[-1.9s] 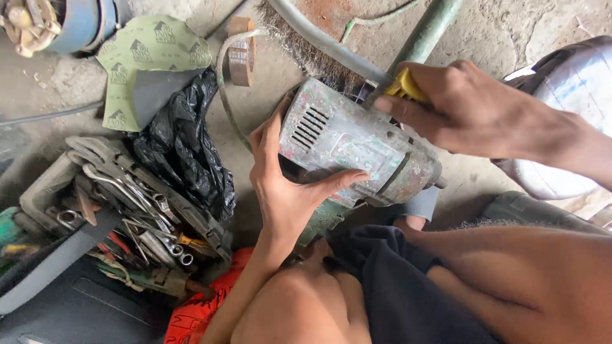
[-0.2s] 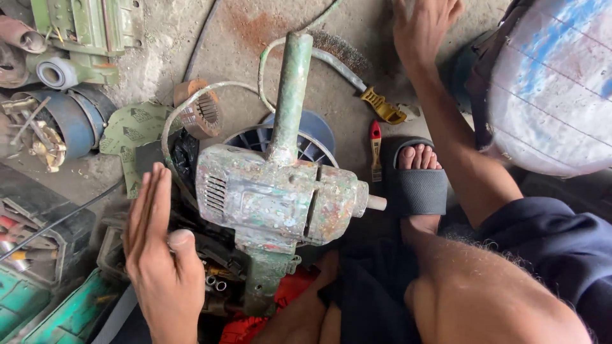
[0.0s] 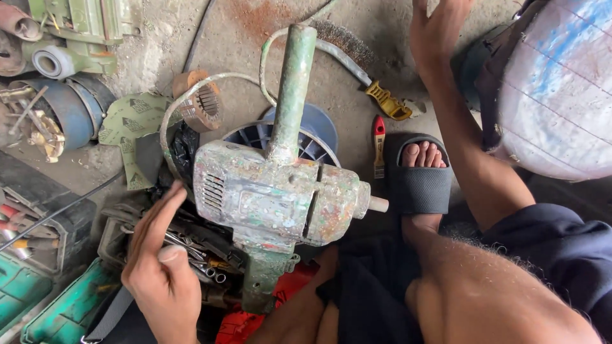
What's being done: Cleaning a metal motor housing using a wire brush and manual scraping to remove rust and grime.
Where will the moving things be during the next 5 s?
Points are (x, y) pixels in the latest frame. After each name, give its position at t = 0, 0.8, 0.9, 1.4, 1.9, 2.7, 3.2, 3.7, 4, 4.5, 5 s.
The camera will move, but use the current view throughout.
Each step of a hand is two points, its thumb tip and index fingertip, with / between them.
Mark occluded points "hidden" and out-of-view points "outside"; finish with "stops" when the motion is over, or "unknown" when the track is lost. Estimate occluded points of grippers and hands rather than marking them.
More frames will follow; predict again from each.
small sandpaper scrap: (415, 107) (415, 107) (412, 105) (387, 133) (372, 158) (266, 163) (249, 157) (247, 146) (242, 151) (258, 166) hidden
left hand: (176, 242)/(182, 199) (285, 280)/(245, 279) (288, 286)/(264, 265) (264, 277)/(232, 265) (254, 261)/(216, 249) (293, 208)/(176, 158) (291, 208)/(178, 156) (295, 209)/(182, 156) (293, 207)/(183, 154) (311, 216)/(175, 155) (301, 209)/(184, 157)

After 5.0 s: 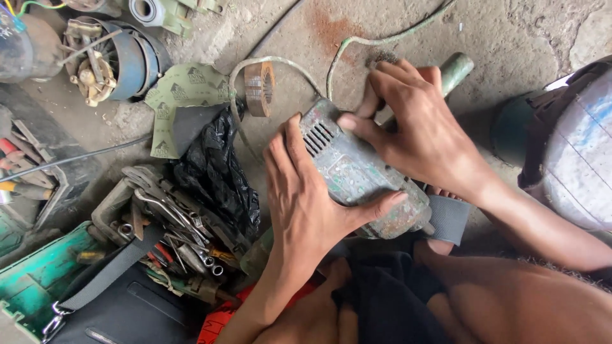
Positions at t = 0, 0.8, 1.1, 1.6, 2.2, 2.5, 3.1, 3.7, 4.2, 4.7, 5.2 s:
paint-stained metal electric drill: (356, 174) (359, 173) (361, 173) (360, 172) (360, 167) (362, 165) (361, 166) (363, 167) (360, 164) (360, 159) (384, 159)
small sandpaper scrap: (471, 69) (471, 69) (471, 69) (471, 69) (471, 69) (471, 69) (471, 69) (471, 69) (471, 69) (471, 69) (487, 71)
left hand: (402, 190)/(290, 119) (402, 187)/(289, 121) (402, 187)/(290, 121) (401, 186)/(288, 120) (404, 193)/(288, 117) (405, 192)/(287, 115) (406, 192)/(285, 120) (406, 188)/(288, 119) (403, 186)/(287, 118) (405, 186)/(383, 135) (395, 179)/(336, 105)
right hand: (338, 128)/(375, 121) (330, 122)/(361, 114) (333, 124)/(366, 120) (339, 134)/(371, 129) (371, 166)/(391, 150) (354, 150)/(380, 137) (345, 129)/(356, 117) (342, 126)/(363, 113) (459, 20)/(483, 3) (464, 83)/(472, 78) (455, 82)/(471, 72)

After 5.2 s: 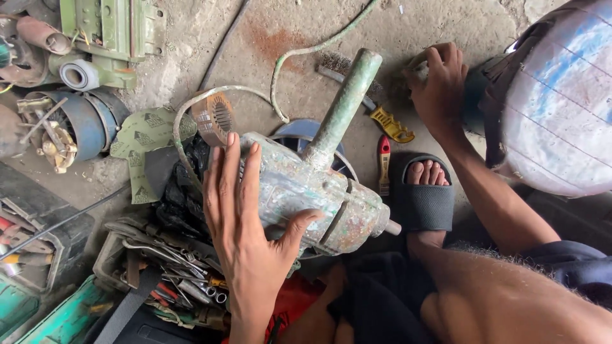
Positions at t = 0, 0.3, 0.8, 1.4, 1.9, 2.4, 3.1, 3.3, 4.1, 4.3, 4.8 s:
paint-stained metal electric drill: (306, 196) (303, 201) (302, 210) (281, 203) (281, 203) (293, 210) (292, 204) stops
small sandpaper scrap: (419, 71) (402, 125) (382, 229) (287, 274) (231, 281) (154, 290) (171, 218) (148, 191) (186, 220) (193, 215) (210, 204)
left hand: (325, 211)/(256, 148) (325, 208)/(256, 151) (327, 213)/(259, 160) (343, 234)/(327, 221) (324, 230)/(298, 201) (339, 224)/(215, 177) (342, 213)/(219, 161) stops
right hand: (407, 75)/(420, 63) (407, 110)/(416, 117) (416, 211)/(431, 207) (360, 215)/(371, 229) (344, 214)/(340, 212) (311, 162)/(302, 147) (297, 184)/(318, 164) (270, 170)/(303, 150) (270, 171)/(298, 153) (259, 160)/(284, 141) (253, 153)/(279, 132)

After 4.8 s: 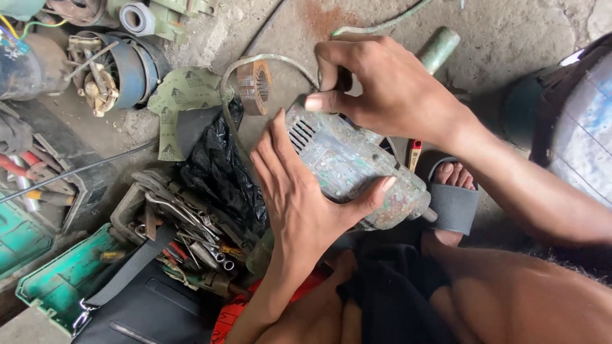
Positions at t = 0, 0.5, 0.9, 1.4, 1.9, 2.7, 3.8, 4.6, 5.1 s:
small sandpaper scrap: (342, 120) (339, 109) (330, 111) hidden hidden hidden (357, 140) (336, 136) (349, 137)
right hand: (314, 110)/(345, 93) (330, 103)/(344, 88) (323, 122)/(344, 107) (327, 120)/(353, 109) (342, 140)/(368, 127) (321, 123)/(352, 116) (348, 155)/(372, 143) (340, 143)/(342, 131) (350, 151)/(358, 137)

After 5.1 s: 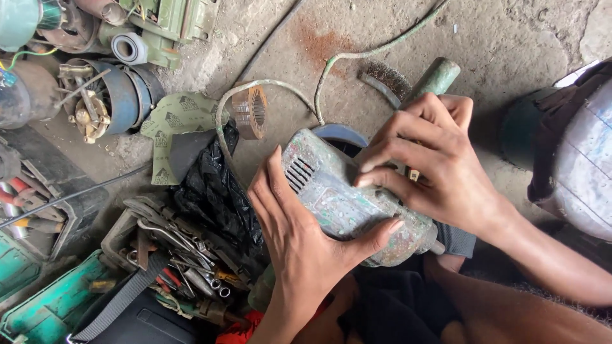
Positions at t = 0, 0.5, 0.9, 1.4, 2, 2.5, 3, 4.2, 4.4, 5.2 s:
small sandpaper scrap: (356, 176) (354, 167) (359, 175) (328, 140) (344, 152) (345, 160) (329, 145) (349, 166) (326, 148) (339, 159)
right hand: (356, 190)/(365, 176) (356, 180)/(379, 164) (352, 189)/(368, 175) (326, 159)/(346, 142) (338, 167)/(351, 152) (340, 168)/(348, 152) (328, 164)/(343, 146) (355, 169)/(361, 153) (340, 153)/(347, 140) (346, 159)/(345, 148)

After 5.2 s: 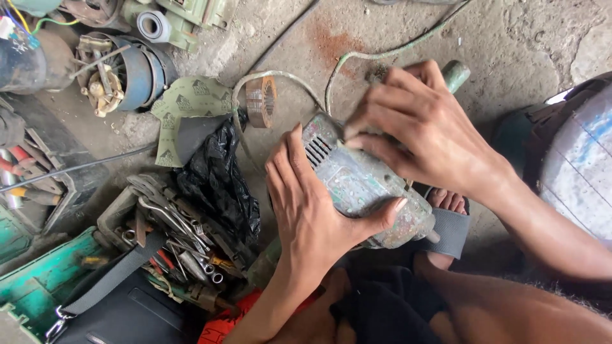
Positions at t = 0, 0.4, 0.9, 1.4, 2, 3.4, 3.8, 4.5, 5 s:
paint-stained metal electric drill: (363, 184) (364, 183) (360, 184) (361, 184) (361, 184) (364, 177) (365, 172) (360, 179) (360, 180)
small sandpaper scrap: (346, 141) (356, 156) (325, 132) (348, 146) (351, 140) (423, 99) (417, 116) (378, 158) (388, 143)
right hand: (353, 142)/(353, 130) (357, 153)/(359, 144) (337, 132)/(340, 124) (353, 146)/(349, 138) (366, 149)/(361, 133) (433, 107)/(435, 92) (434, 132)/(430, 102) (387, 166)/(388, 148) (403, 156)/(403, 135)

